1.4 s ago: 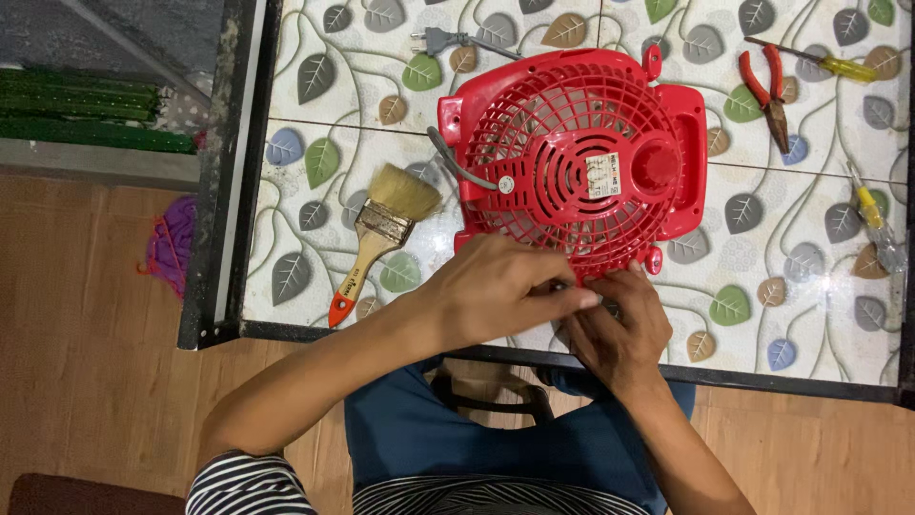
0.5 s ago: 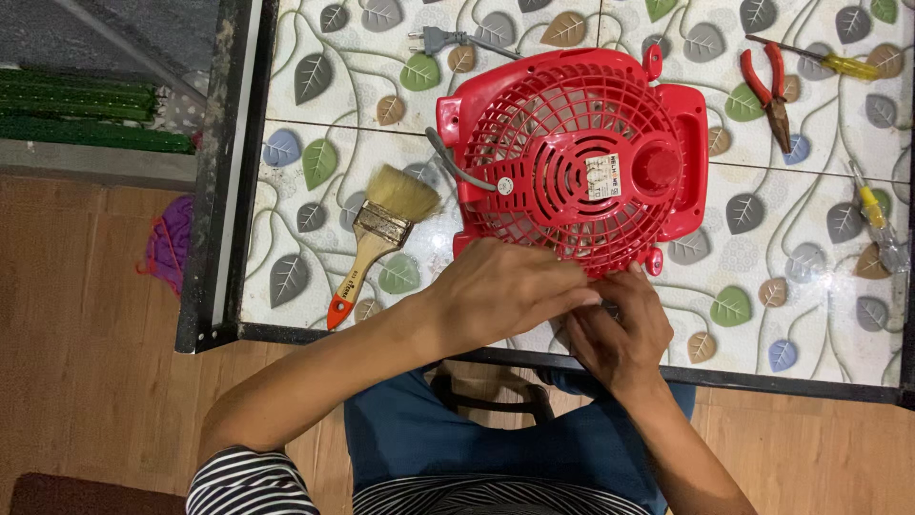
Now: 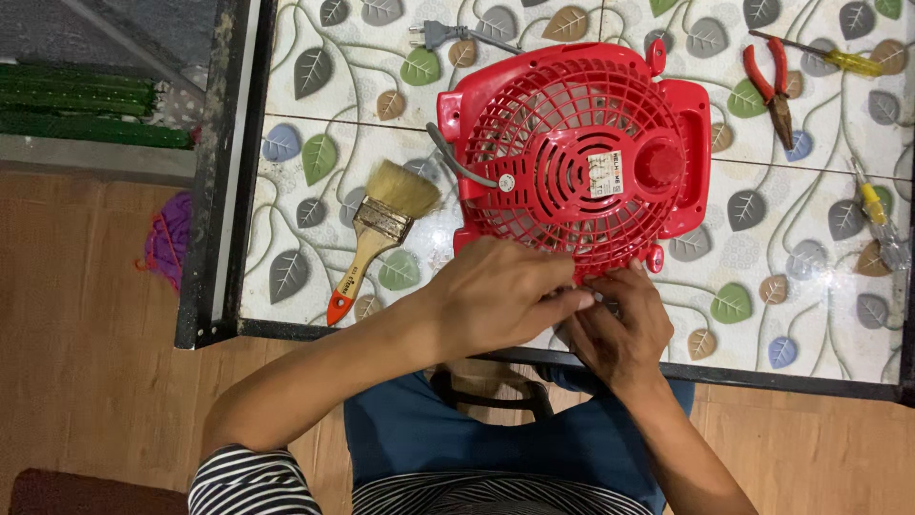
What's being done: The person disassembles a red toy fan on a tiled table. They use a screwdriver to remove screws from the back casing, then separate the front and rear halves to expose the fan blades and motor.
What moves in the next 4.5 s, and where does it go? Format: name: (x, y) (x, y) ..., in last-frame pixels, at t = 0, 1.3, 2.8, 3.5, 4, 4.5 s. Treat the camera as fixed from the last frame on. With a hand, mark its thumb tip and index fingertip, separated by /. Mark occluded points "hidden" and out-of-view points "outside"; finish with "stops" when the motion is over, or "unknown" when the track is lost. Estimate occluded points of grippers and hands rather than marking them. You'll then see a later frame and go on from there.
black-handled screwdriver: hidden hidden (663, 316) (661, 309) (616, 309) (618, 311)
left hand: (581, 306)/(546, 300) (562, 320)/(588, 286) (490, 273)/(489, 251) (503, 280)/(467, 235) (586, 310)/(547, 271) (591, 311)/(549, 286)
right hand: (565, 310)/(583, 302) (561, 297)/(573, 284) (629, 313)/(631, 292) (650, 315)/(682, 287) (616, 313)/(630, 299) (612, 315)/(626, 300)

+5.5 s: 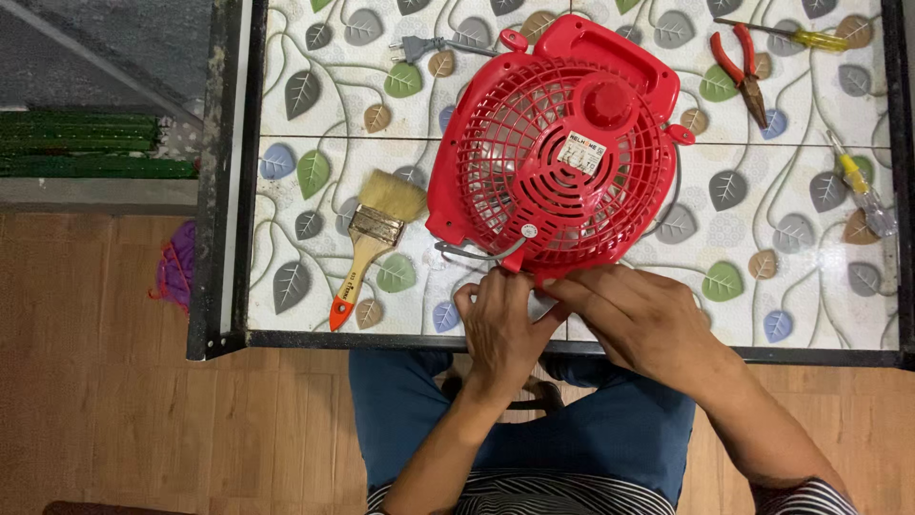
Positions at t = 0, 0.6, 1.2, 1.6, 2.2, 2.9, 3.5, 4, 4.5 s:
right hand: (586, 314)/(554, 279) (580, 311)/(545, 271) (568, 319)/(546, 287) (585, 309)/(554, 276) (579, 305)/(563, 280) (570, 297)/(560, 261) (571, 307)/(562, 271) (569, 298)/(574, 268) (581, 296)/(566, 257)

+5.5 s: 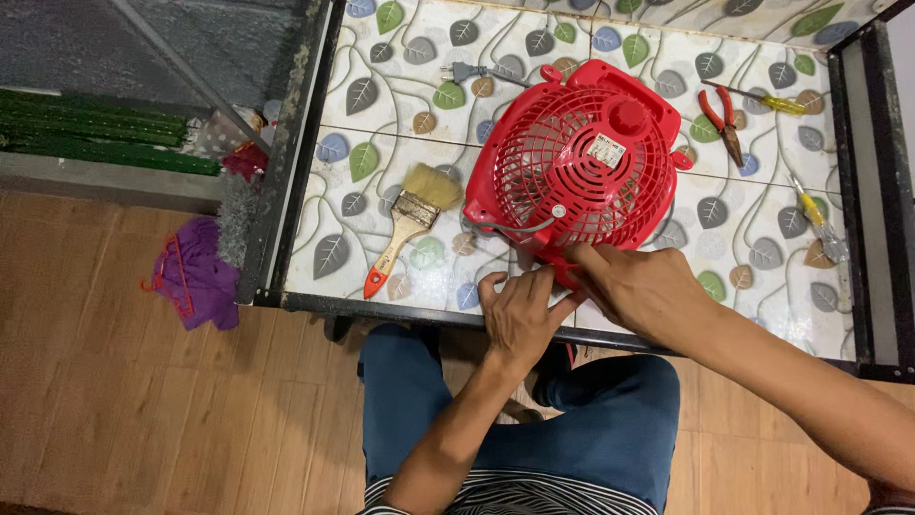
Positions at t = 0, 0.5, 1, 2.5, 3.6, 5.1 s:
black-handled screwdriver: hidden hidden hidden (677, 300) (706, 336) hidden
left hand: (579, 294)/(552, 273) (581, 295)/(551, 271) (581, 305)/(556, 276) (491, 274)/(478, 254) (529, 284)/(489, 227) (531, 279)/(521, 239)
right hand: (580, 289)/(579, 254) (576, 284)/(595, 269) (580, 291)/(583, 262) (703, 273)/(681, 287) (698, 342)/(699, 321) (554, 260)/(552, 241)

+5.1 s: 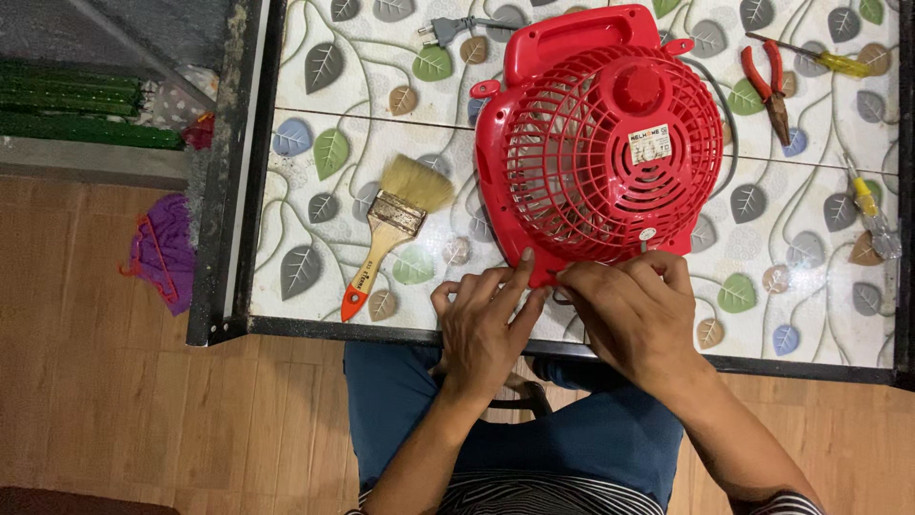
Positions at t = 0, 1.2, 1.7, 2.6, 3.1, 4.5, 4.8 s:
left hand: (541, 297)/(529, 251) (544, 298)/(537, 257) (550, 284)/(558, 268) (536, 270)/(539, 241) (546, 280)/(544, 241) stops
right hand: (570, 287)/(568, 273) (593, 311)/(553, 283) (570, 281)/(598, 272) (584, 289)/(581, 243) (601, 275)/(556, 241) (601, 276)/(563, 249) (597, 268)/(567, 241)

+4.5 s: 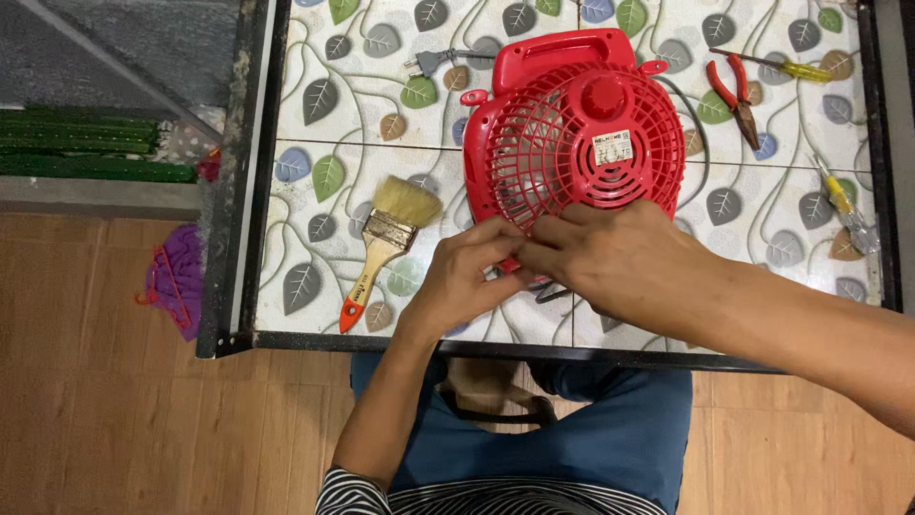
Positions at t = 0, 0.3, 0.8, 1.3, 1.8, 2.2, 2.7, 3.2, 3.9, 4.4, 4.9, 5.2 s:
red plastic fan: (575, 149) (575, 149) (577, 148) (573, 148) (575, 146) (575, 148) (575, 145) (575, 147) (576, 148) (579, 154) (589, 166) (592, 168)
black-handled screwdriver: hidden hidden hidden (540, 259) hidden hidden hidden hidden hidden (676, 293) (650, 305) (627, 296)
left hand: (532, 278)/(526, 251) (533, 279)/(528, 245) (531, 281)/(523, 258) (534, 280)/(527, 255) (533, 279)/(525, 254) (533, 278)/(527, 252) (535, 277)/(527, 248) (531, 278)/(525, 252) (511, 268)/(515, 242) (517, 292)/(477, 226) (548, 309)/(517, 258) (554, 276)/(514, 213)
right hand: (580, 271)/(543, 248) (576, 264)/(548, 241) (573, 269)/(529, 244) (540, 275)/(549, 236) (566, 268)/(537, 240) (566, 273)/(542, 241) (552, 269)/(557, 241) (558, 269)/(545, 241) (572, 278)/(552, 250) (699, 315)/(685, 273) (655, 323)/(659, 289) (626, 310)/(633, 281)

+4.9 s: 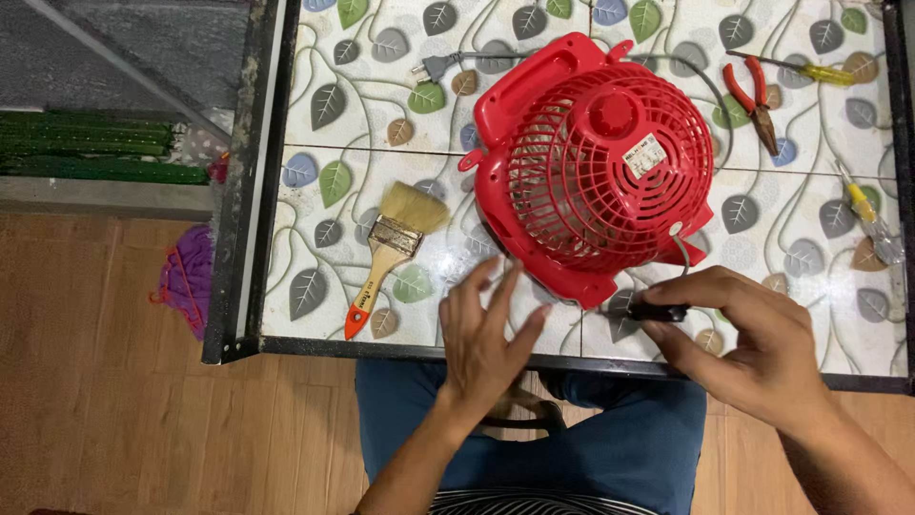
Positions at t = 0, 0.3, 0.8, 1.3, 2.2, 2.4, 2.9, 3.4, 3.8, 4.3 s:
red plastic fan: (592, 169) (595, 170) (601, 165) (600, 164) (600, 164) (602, 162) (596, 167) (601, 172) (593, 179) (574, 173)
black-handled screwdriver: (652, 310) (628, 301) (616, 286) (601, 286) hidden hidden (706, 289) (752, 292) (753, 304) (755, 320)
left hand: (550, 313)/(518, 261) (556, 280)/(516, 216) (563, 291)/(527, 248) (565, 289)/(528, 250) (560, 293)/(532, 250) (558, 291)/(531, 251) (562, 284)/(527, 246) (553, 275)/(516, 234) (521, 247)/(465, 205) (496, 226)/(490, 189)
right hand: (657, 329)/(661, 294) (626, 315)/(633, 285) (618, 301)/(621, 273) (604, 301)/(602, 272) (601, 299)/(573, 260) (572, 294)/(566, 267) (710, 282)/(711, 268) (748, 299)/(755, 272) (725, 300)/(741, 271) (675, 227)/(716, 161)

